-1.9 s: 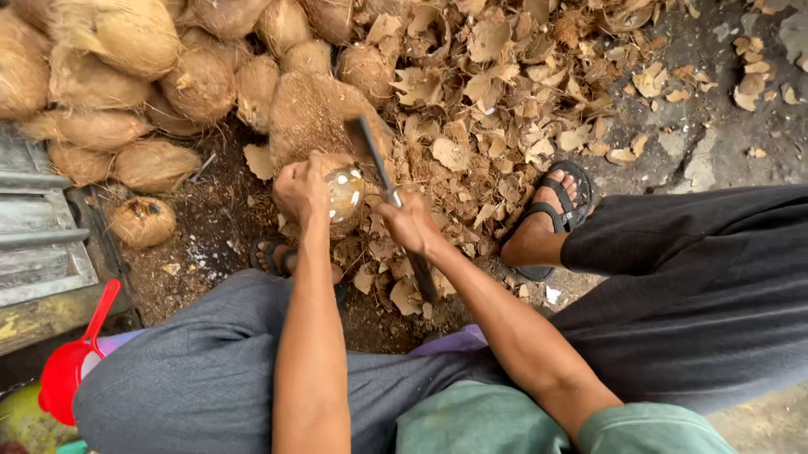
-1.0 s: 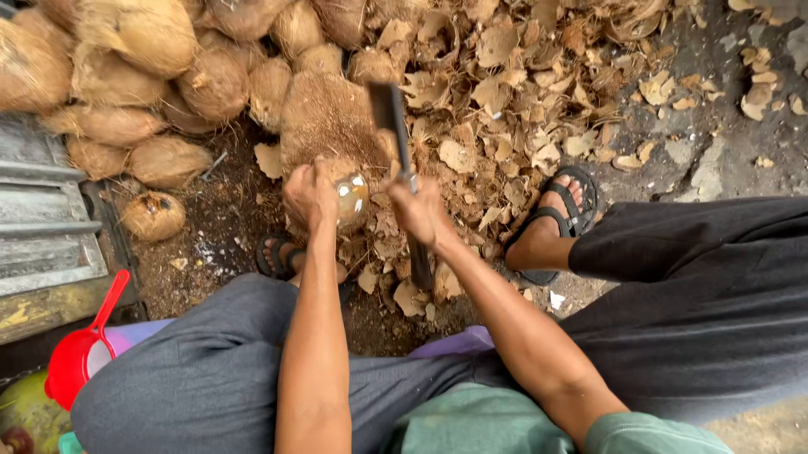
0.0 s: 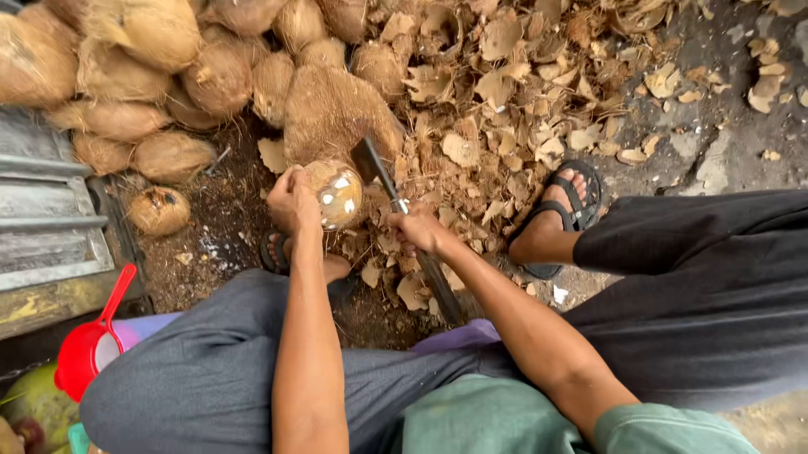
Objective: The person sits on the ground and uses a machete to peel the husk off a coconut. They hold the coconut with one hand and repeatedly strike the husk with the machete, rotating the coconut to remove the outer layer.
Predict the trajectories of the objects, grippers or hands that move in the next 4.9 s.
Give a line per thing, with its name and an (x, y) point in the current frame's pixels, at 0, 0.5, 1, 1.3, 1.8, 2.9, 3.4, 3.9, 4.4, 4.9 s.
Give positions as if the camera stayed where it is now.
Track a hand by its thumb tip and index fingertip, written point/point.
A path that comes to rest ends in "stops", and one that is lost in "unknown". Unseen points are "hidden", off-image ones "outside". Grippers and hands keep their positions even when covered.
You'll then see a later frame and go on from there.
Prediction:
partly shelled coconut: (328, 194) (346, 192) (356, 186) (357, 189) (361, 189) (355, 195) (347, 195) (343, 204) (346, 193) (342, 193)
dark machete with long handle: (399, 207) (404, 193) (410, 194) (415, 199) (412, 191) (405, 207) (412, 204) (407, 216) (411, 206) (419, 182)
left hand: (305, 164)/(299, 171) (320, 169)/(334, 183) (330, 168)/(339, 170) (327, 166)/(341, 172) (332, 171)/(338, 171) (322, 181)/(326, 179) (331, 171)/(320, 177) (317, 171)/(313, 178) stops
right hand: (387, 220)/(393, 232) (396, 207)/(401, 219) (393, 205)/(404, 221) (400, 211)/(409, 225) (390, 196)/(403, 215) (387, 217)/(406, 212) (400, 216)/(406, 221) (393, 224)/(401, 237) (392, 215)/(403, 230) (399, 193)/(401, 208)

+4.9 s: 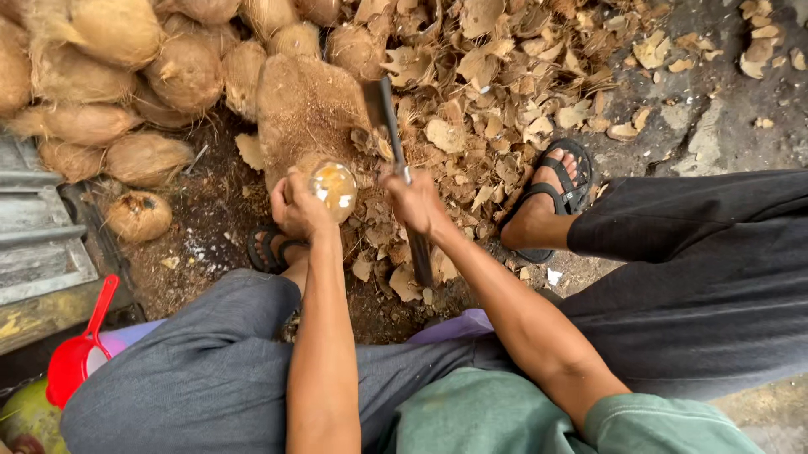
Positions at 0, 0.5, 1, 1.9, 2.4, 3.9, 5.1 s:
partly shelled coconut: (324, 189) (320, 206) (323, 190) (326, 194) (324, 180) (332, 183) (328, 187)
dark machete with long handle: (403, 174) (396, 206) (392, 190) (390, 204) (394, 174) (405, 174) (405, 177)
left hand: (294, 172)/(291, 180) (278, 176)/(287, 192) (297, 157)/(310, 169) (297, 161)/(308, 166) (294, 160)/(305, 166) (314, 140)/(320, 155) (303, 145)/(308, 158)
right hand: (382, 187)/(386, 202) (374, 210)/(388, 220) (374, 187)/(385, 206) (369, 210)/(381, 226) (371, 193)/(383, 213) (379, 173)/(388, 192) (372, 173)/(379, 193)

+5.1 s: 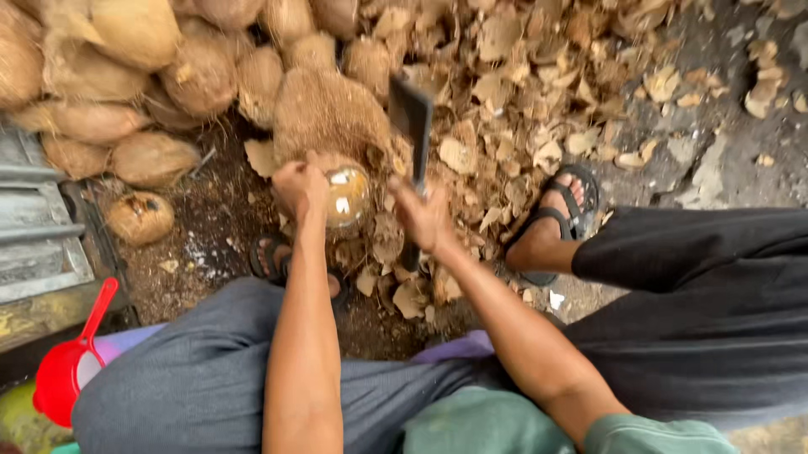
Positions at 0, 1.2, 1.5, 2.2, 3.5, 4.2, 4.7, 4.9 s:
dark machete with long handle: (418, 187) (397, 196) (409, 197) (398, 210) (406, 190) (419, 181) (423, 163) (397, 195)
left hand: (314, 146)/(318, 159) (309, 151)/(311, 161) (297, 169)/(301, 173) (310, 172)/(318, 177) (311, 168)/(307, 171) (309, 152)/(311, 163) (316, 155)/(323, 160) (314, 157)/(322, 163)
right hand: (385, 181)/(390, 201) (383, 194)/(387, 210) (387, 201)/(396, 214) (382, 223)/(385, 230) (380, 194)/(383, 209) (393, 183)/(397, 189) (396, 168)/(402, 197) (379, 188)/(386, 209)

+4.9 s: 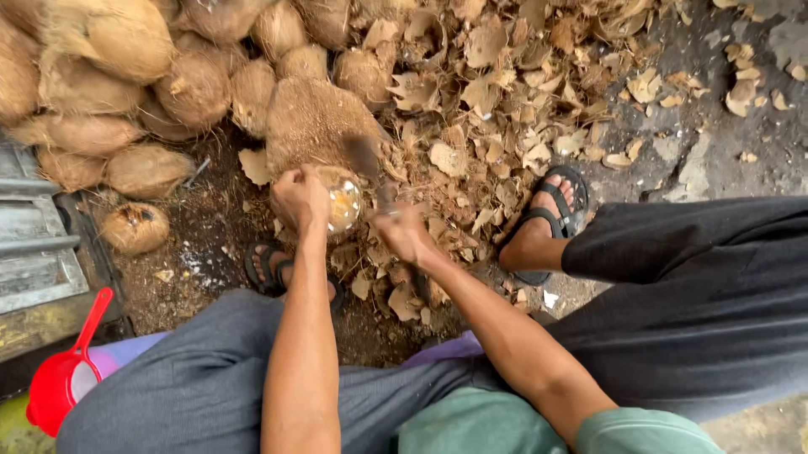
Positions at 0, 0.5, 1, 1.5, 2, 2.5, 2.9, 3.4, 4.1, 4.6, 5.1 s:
partly shelled coconut: (328, 202) (331, 207) (332, 209) (331, 208) (321, 225) (333, 211) (335, 210) (324, 217) (322, 212) (329, 215) (330, 219)
dark machete with long handle: (390, 211) (389, 212) (398, 194) (393, 211) (384, 229) (392, 224) (392, 221) (393, 216) (396, 210) (397, 204) (380, 222)
left hand: (309, 177)/(318, 183) (317, 177)/(321, 181) (313, 180)/(317, 186) (311, 176)/(317, 183) (285, 192)/(302, 210) (310, 187)/(307, 191) (313, 185)/(310, 191) (287, 195)/(295, 199) (292, 196)/(294, 197) (293, 199)/(295, 202) (299, 208)/(299, 207)
right hand: (372, 204)/(379, 225) (366, 204)/(381, 232) (373, 195)/(386, 219) (373, 208)/(379, 218) (364, 234)/(380, 250) (369, 225)/(382, 243) (378, 221)/(386, 236) (374, 223)/(382, 237) (378, 223)/(390, 238) (371, 207)/(385, 228) (367, 244)/(375, 256)

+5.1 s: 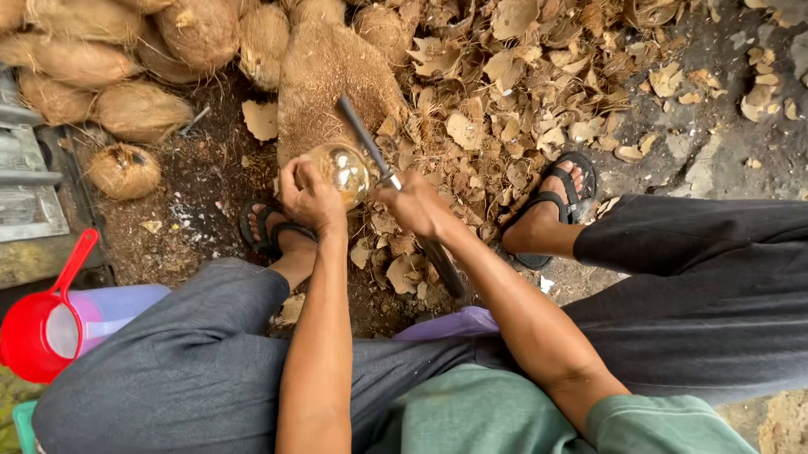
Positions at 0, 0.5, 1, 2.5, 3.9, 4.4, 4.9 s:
dark machete with long handle: (393, 182) (401, 179) (404, 195) (392, 179) (383, 201) (418, 150) (411, 156)
left hand: (306, 160)/(305, 159) (315, 157)/(312, 159) (322, 154)/(292, 160) (307, 126)/(313, 136) (314, 148)/(299, 155) (322, 138)/(300, 136) (324, 138)/(308, 136)
right hand: (377, 203)/(384, 216) (377, 186)/(386, 203) (378, 200)/(394, 202) (376, 173)/(388, 189) (371, 204)/(378, 219) (389, 149)/(394, 172) (385, 162)/(391, 182)

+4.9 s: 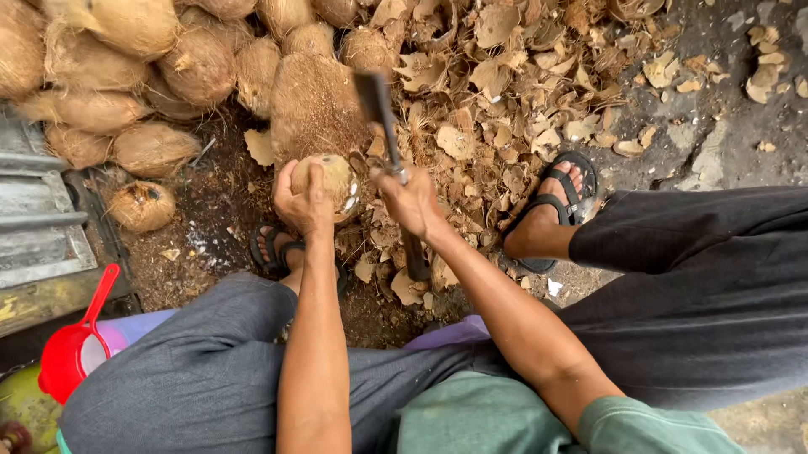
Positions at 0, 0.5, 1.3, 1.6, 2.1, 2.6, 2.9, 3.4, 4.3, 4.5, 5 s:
partly shelled coconut: (326, 188) (310, 190) (326, 209) (327, 208) (326, 205) (335, 193) (333, 205) (329, 204) (327, 204) (326, 209) (318, 204)
dark machete with long handle: (399, 174) (380, 206) (390, 202) (392, 211) (397, 199) (392, 207) (390, 207) (396, 196) (396, 198) (401, 187) (388, 220)
left hand: (316, 162)/(301, 161) (301, 170)/(258, 174) (332, 201)/(293, 194) (339, 200)/(294, 191) (327, 190)/(284, 186) (337, 173)/(299, 175) (337, 189)/(299, 183) (331, 196)/(294, 189) (332, 201)/(294, 193) (324, 196)/(292, 190) (311, 181)/(275, 210)
right hand: (374, 182)/(382, 201) (365, 218)/(373, 229) (373, 209)/(381, 224) (378, 229)/(392, 216) (375, 198)/(389, 216) (382, 215)/(390, 227) (378, 217)/(383, 224) (382, 209)/(385, 218) (377, 210)/(382, 218) (369, 185)/(382, 207) (379, 232)/(383, 241)

